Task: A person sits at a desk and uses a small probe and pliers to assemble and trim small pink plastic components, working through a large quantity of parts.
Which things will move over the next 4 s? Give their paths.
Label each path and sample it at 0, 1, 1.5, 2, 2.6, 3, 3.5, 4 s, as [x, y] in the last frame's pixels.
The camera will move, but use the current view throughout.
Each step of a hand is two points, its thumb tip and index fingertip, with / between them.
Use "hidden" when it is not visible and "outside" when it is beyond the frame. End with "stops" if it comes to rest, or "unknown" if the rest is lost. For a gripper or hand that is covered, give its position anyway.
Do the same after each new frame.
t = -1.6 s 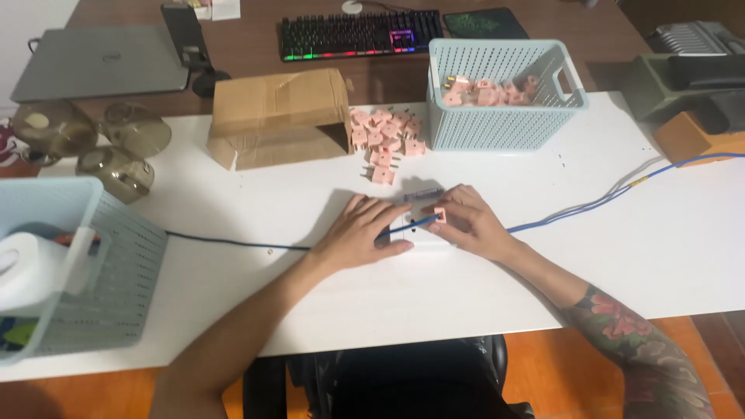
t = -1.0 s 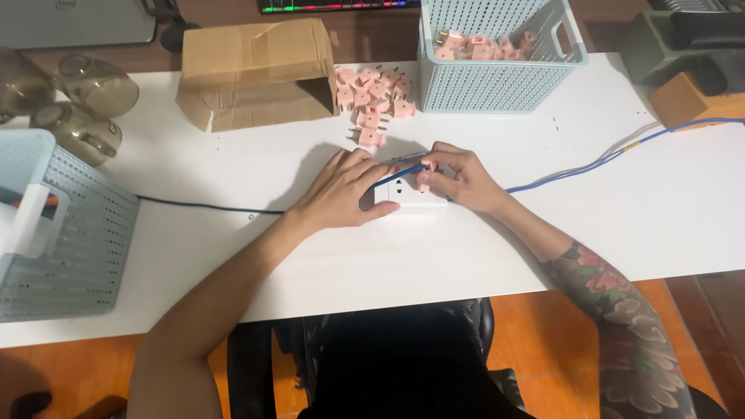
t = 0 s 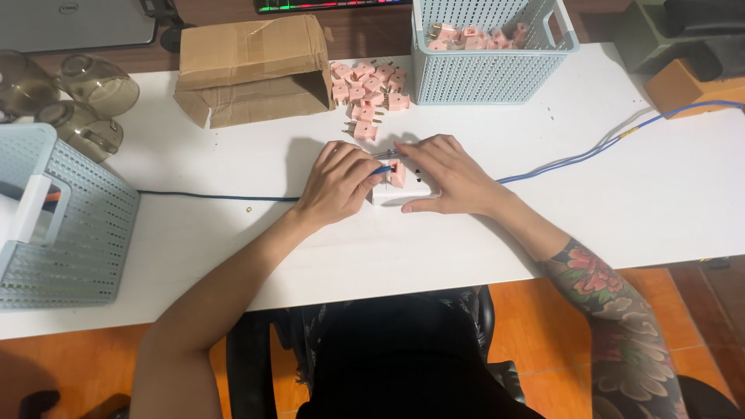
white power socket box: [405, 186] [440, 125] [451, 127] stops
pink two-pin plug body: [397, 175] [380, 152] [382, 148] [385, 154] [386, 170] [380, 166] [389, 177] [390, 185]
pink plug cover: [398, 175] [381, 151] [382, 147] [386, 154] [387, 167] [380, 165] [389, 176] [390, 184]
clear-handled tester screwdriver: [389, 154] [389, 154] [400, 149] [419, 138] [407, 173] [417, 132] [424, 140] [406, 157]
dark blue power cord: [221, 196] [219, 183] [216, 175] [224, 174] [228, 167] [221, 159] [229, 160] [228, 160]
left hand: [382, 181]/[381, 171] [357, 154]/[367, 149] [356, 158]/[367, 155] [354, 162]/[368, 161] [388, 180]/[395, 161] [381, 178]/[385, 152] [382, 187]/[390, 167] [384, 193]/[389, 178]
right hand: [403, 212]/[400, 147] [429, 140]/[438, 106] [395, 155]/[401, 144] [414, 146]/[396, 135] [392, 175]/[385, 161] [417, 141]/[427, 117] [431, 145]/[425, 124] [408, 163]/[402, 145]

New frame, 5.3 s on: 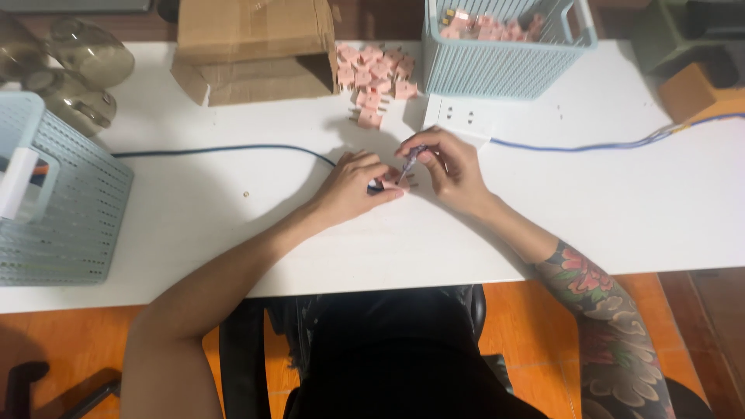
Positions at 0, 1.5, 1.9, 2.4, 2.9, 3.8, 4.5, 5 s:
pink two-pin plug body: [396, 183] [398, 181] [397, 180] [399, 179] [399, 177] [395, 177] [363, 137] [363, 139]
pink plug cover: [396, 182] [398, 180] [397, 178] [399, 178] [399, 176] [395, 177] [363, 137] [363, 139]
clear-handled tester screwdriver: [410, 162] [414, 159] [415, 157] [409, 158] [409, 154] [461, 124] [425, 187] [426, 191]
dark blue power cord: [223, 148] [228, 147] [227, 148] [222, 149] [222, 149] [221, 148] [207, 147] [205, 147]
left hand: [399, 197]/[389, 180] [397, 197]/[391, 180] [397, 196]/[391, 180] [396, 193]/[393, 181] [394, 194]/[387, 182] [387, 165]/[398, 152] [344, 124]/[355, 112] [345, 124]/[354, 116]
right hand: [414, 152]/[405, 144] [412, 158]/[400, 132] [414, 155]/[402, 125] [403, 163]/[404, 129] [411, 157]/[407, 128] [453, 127]/[468, 87] [401, 187]/[399, 180] [426, 187]/[393, 190]

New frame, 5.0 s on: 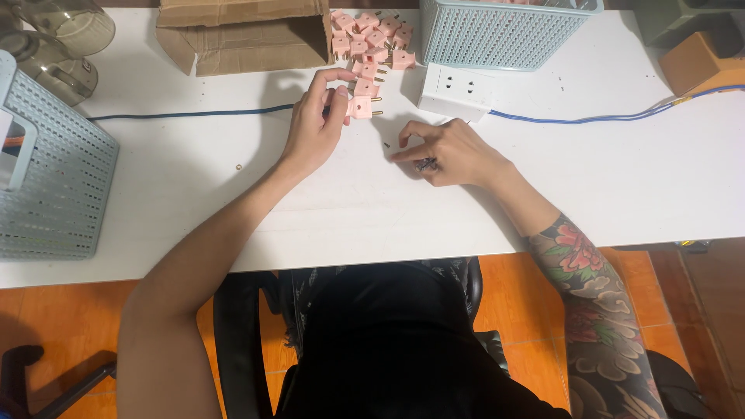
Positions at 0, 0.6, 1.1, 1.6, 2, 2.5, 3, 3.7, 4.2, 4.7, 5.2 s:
pink two-pin plug body: [361, 107] [362, 109] [363, 112] [386, 137] [388, 151] [386, 159] stops
pink plug cover: [361, 107] [362, 109] [363, 112] [387, 137] [389, 150] [387, 158] [410, 129] [416, 134] stops
clear-handled tester screwdriver: [425, 164] [416, 164] [411, 154] [422, 145] [418, 156] [414, 159] [438, 140] [439, 108] [413, 123] [415, 119] [417, 118]
dark blue power cord: [196, 113] [196, 114] [197, 115] [212, 130] [210, 129] [208, 137] [210, 135] [214, 139] [213, 141] [215, 140] [219, 140]
small dark screw: [387, 144] [384, 148] [379, 127] hidden hidden hidden [384, 126] stops
left hand: [342, 91]/[351, 82] [344, 95]/[355, 84] [347, 98]/[356, 86] [369, 121]/[382, 104] [377, 138]/[387, 126] [382, 172]/[388, 138] [386, 173]/[389, 148] [391, 173]/[390, 157] [397, 172]/[386, 159] [397, 171]/[381, 160] [395, 169]/[387, 163]
right hand: [425, 160]/[392, 164] [415, 158]/[389, 156] [409, 149]/[387, 138] [387, 154]/[388, 120] [390, 164]/[390, 143] [392, 174]/[394, 153] [411, 144]/[416, 126] [427, 115]/[417, 80] [401, 136]/[395, 109] [412, 124]/[406, 97] [419, 116]/[412, 96]

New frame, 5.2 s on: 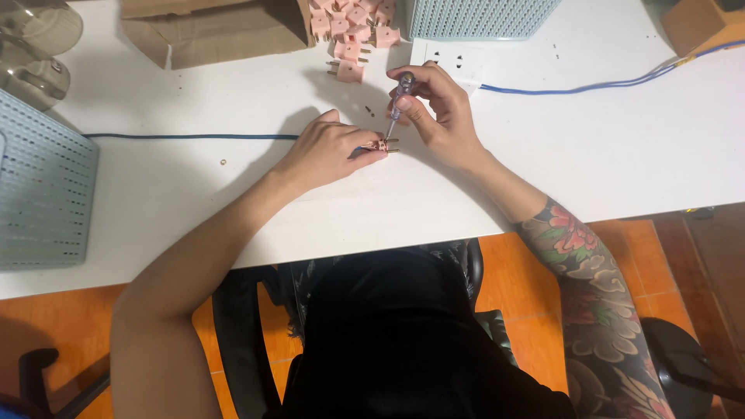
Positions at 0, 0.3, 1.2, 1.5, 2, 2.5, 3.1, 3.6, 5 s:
clear-handled tester screwdriver: [399, 99] [393, 105] [390, 111] [389, 112] [390, 110] [392, 105] [405, 93] [414, 84] [386, 107]
small cord clamp with screws: hidden hidden hidden hidden hidden hidden [372, 122] [336, 110] hidden
left hand: [383, 154]/[375, 148] [383, 157]/[370, 147] [381, 153]/[376, 141] [383, 153]/[375, 141] [382, 153]/[369, 142] [383, 151]/[368, 142] [377, 140]/[372, 125] [339, 121]/[336, 102] [376, 156]/[373, 152]
right hand: [401, 97]/[393, 76] [393, 107]/[389, 87] [385, 113]/[382, 88] [385, 119]/[378, 83] [388, 113]/[379, 84] [395, 109]/[382, 69] [409, 95]/[410, 54] [415, 81]/[419, 45] [380, 113]/[377, 82]

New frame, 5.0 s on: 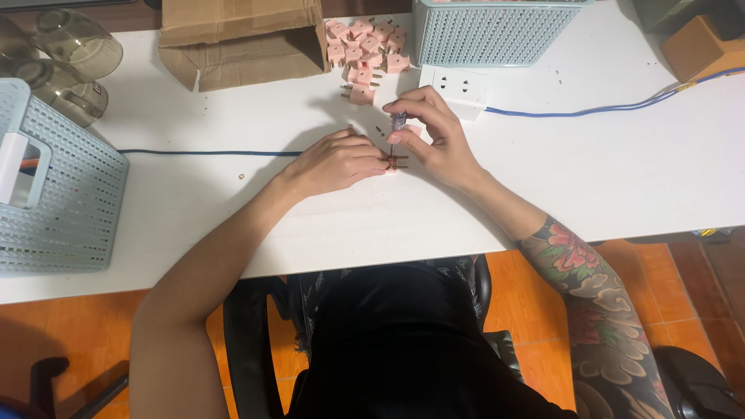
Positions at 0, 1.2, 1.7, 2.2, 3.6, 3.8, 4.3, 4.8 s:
right hand: [391, 132]/[389, 104] [402, 123]/[389, 98] [396, 129]/[392, 105] [410, 120]/[395, 98] [394, 138]/[393, 110] stops

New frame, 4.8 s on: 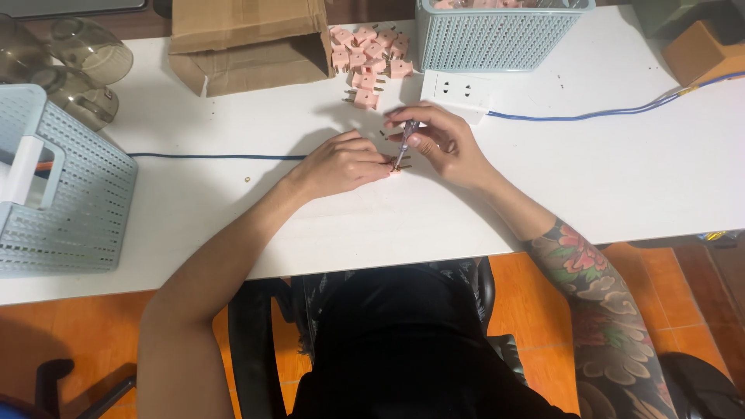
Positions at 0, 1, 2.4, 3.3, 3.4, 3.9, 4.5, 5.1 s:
clear-handled tester screwdriver: [406, 139] [405, 138] [403, 139] [403, 139] [405, 140] [420, 118] [417, 155] [419, 154]
left hand: [387, 174]/[390, 172] [387, 175]/[391, 174] [389, 176]/[391, 174] [387, 176]/[389, 173] [388, 175]/[391, 173] [386, 171]/[388, 173] [384, 172]/[378, 161] [383, 171]/[378, 161]
right hand: [401, 137]/[391, 116] [406, 136]/[392, 118] [404, 135]/[392, 117] [401, 138]/[391, 119] [403, 134]/[395, 120] [425, 117]/[407, 96] [393, 166]/[403, 162] [389, 174]/[395, 148]

